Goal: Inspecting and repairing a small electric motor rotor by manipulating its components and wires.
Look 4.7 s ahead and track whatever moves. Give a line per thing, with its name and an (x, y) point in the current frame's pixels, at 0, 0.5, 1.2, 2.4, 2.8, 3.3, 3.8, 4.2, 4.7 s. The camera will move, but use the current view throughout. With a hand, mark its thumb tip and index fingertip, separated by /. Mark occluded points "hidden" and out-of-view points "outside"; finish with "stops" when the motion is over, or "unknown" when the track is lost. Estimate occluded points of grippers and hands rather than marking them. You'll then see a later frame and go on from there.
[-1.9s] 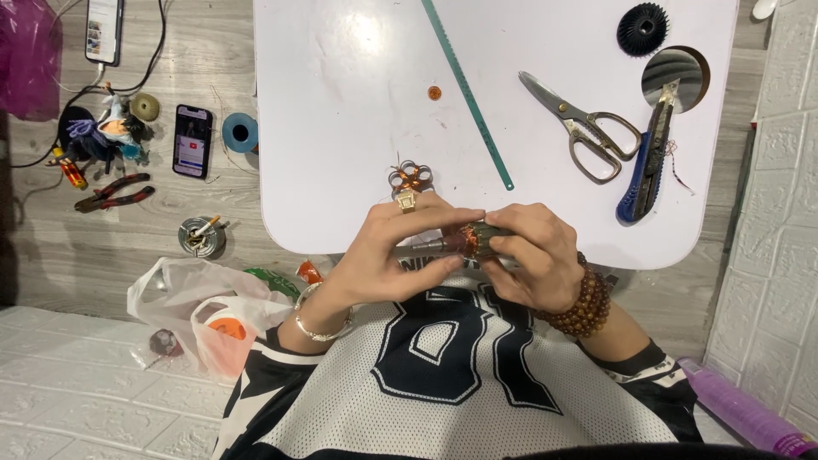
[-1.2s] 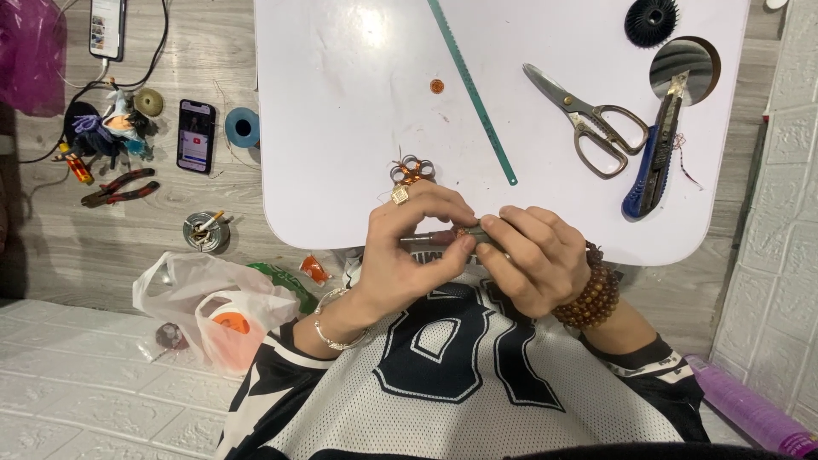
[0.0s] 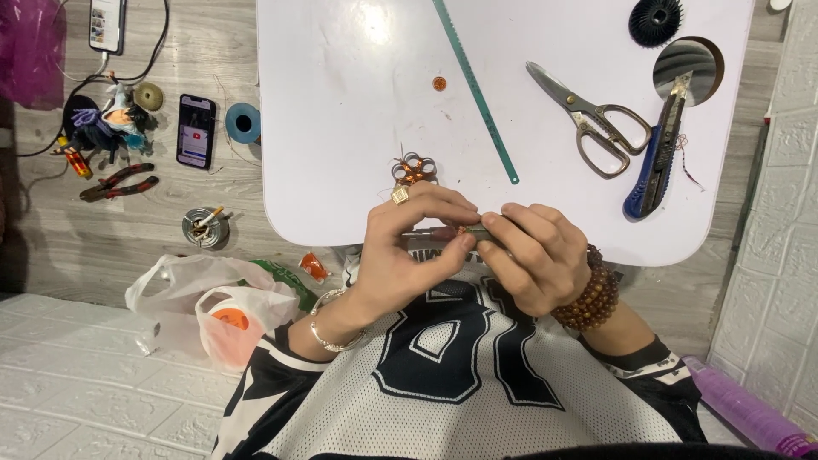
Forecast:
small motor rotor with copper windings: (474, 233) (473, 234) (475, 231) (505, 199) (485, 185) (475, 207) (471, 229) (466, 242) (461, 261)
left hand: (477, 238)/(479, 218) (474, 241)/(475, 218) (475, 244)/(476, 215) (469, 219)/(476, 209) (454, 220)/(465, 216) (442, 205)/(452, 202) (449, 209)/(459, 205) (453, 220)/(457, 215) (447, 235)/(458, 236)
right hand: (482, 245)/(479, 241) (475, 253)/(478, 244) (482, 241)/(482, 238) (496, 206)/(524, 196) (482, 189)/(499, 179) (467, 211)/(472, 191) (468, 233)/(473, 209) (467, 246)/(473, 228) (466, 263)/(472, 258)

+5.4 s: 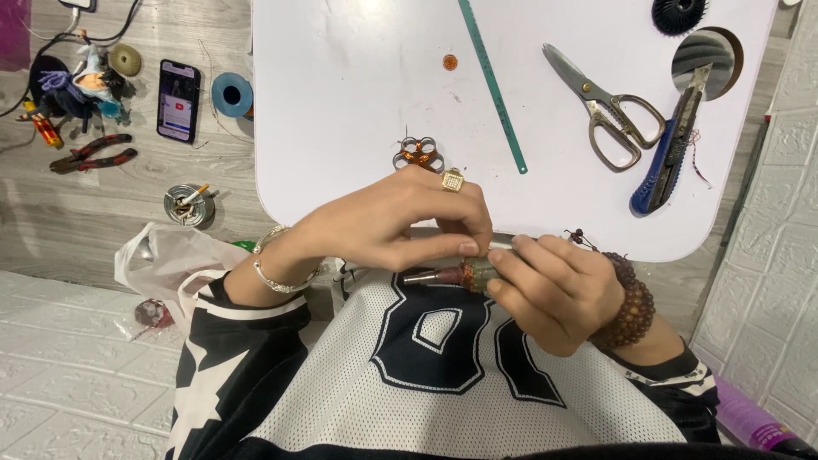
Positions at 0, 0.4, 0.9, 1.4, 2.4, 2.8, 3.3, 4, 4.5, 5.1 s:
small motor rotor with copper windings: (478, 275) (481, 283) (484, 292) (490, 295) (507, 173) (506, 183) (507, 184) (496, 203) (489, 228) (479, 248)
left hand: (478, 244)/(485, 253) (481, 251)/(488, 260) (485, 254)/(492, 260) (473, 261)/(474, 266) (468, 207)/(478, 201) (473, 188)/(487, 182) (478, 183)/(487, 182) (476, 177)/(482, 175) (472, 183)/(476, 183) (473, 201)/(478, 204)
right hand: (503, 293)/(486, 278) (509, 303)/(487, 291) (510, 313)/(490, 300) (495, 293)/(506, 309) (496, 176)/(519, 154) (492, 186)/(503, 160) (495, 192)/(499, 163) (488, 212)/(488, 182) (489, 234)/(490, 209) (489, 258)/(492, 246)

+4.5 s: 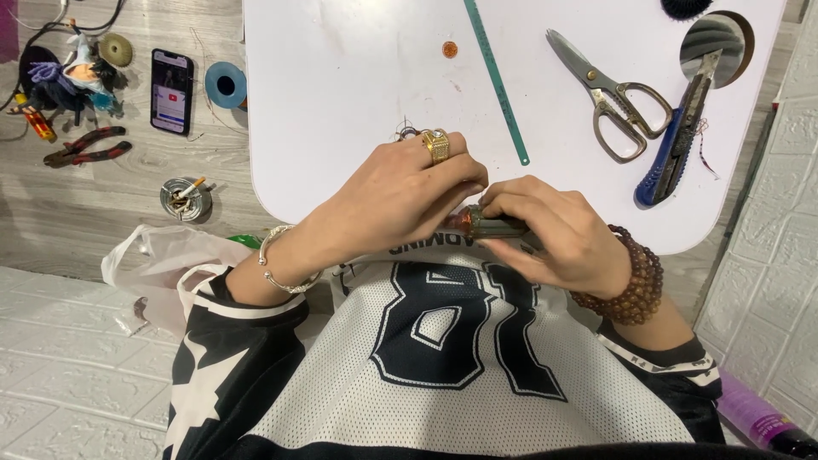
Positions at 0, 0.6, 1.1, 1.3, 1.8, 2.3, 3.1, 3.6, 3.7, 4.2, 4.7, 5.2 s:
small motor rotor with copper windings: (487, 225) (477, 246) (477, 259) (476, 262) (476, 275) (484, 282) (514, 175) (508, 159) (506, 161) (505, 182) (505, 185) (504, 166)
left hand: (469, 180)/(474, 180) (470, 199)/(475, 201) (467, 211)/(471, 213) (468, 214)/(474, 217) (473, 215)/(476, 219) (473, 221)/(478, 223) (470, 189)/(482, 190) (468, 177)/(474, 181) (468, 177)/(475, 179) (474, 179)/(484, 173) (477, 191)/(484, 185) (489, 195)/(494, 192)
right hand: (487, 231)/(488, 206) (487, 256)/(489, 243) (508, 284)/(492, 265) (507, 287)/(488, 269) (505, 300)/(481, 280) (511, 311)/(487, 290) (500, 181)/(527, 161) (495, 159)/(516, 135) (493, 166)/(509, 137) (498, 191)/(499, 159) (498, 199)/(496, 164) (500, 187)/(500, 146)

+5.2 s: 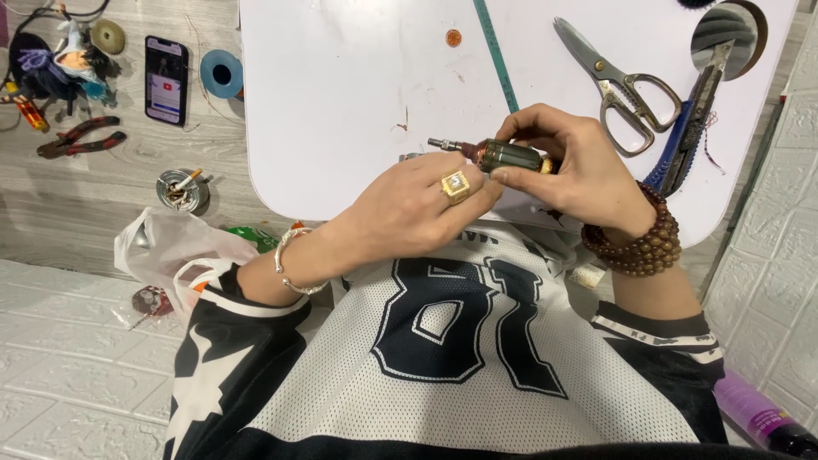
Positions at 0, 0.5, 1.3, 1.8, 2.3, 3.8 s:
small motor rotor with copper windings: (504, 156) (506, 136) (500, 155) (500, 166) (492, 188) (474, 200)
left hand: (489, 186)/(494, 183) (460, 192)/(466, 192) (471, 155)/(478, 151) (482, 153)/(485, 149) (465, 158)/(478, 155) (465, 168)/(476, 166)
right hand: (500, 177)/(499, 135) (502, 151)/(510, 118) (487, 173)/(485, 139) (485, 185)/(481, 149) (485, 204)/(481, 166) (478, 207)/(484, 200)

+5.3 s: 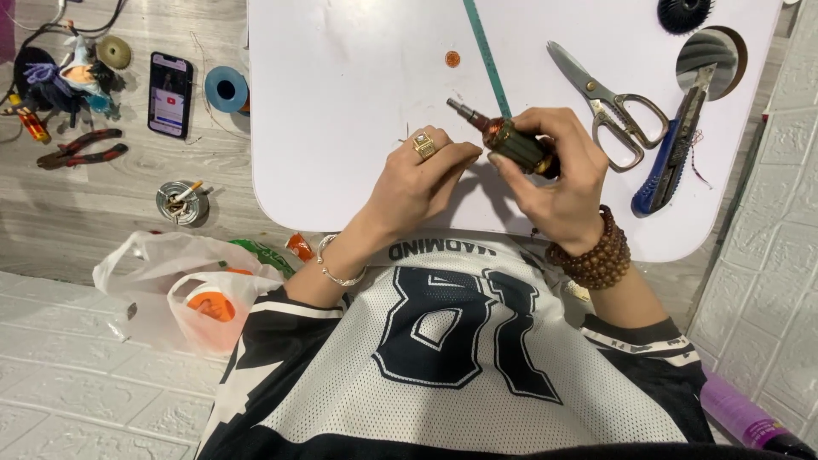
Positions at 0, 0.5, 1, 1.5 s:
right hand: (496, 144)/(518, 119) (498, 142)/(519, 110) (505, 139)/(523, 116) (487, 155)/(500, 120)

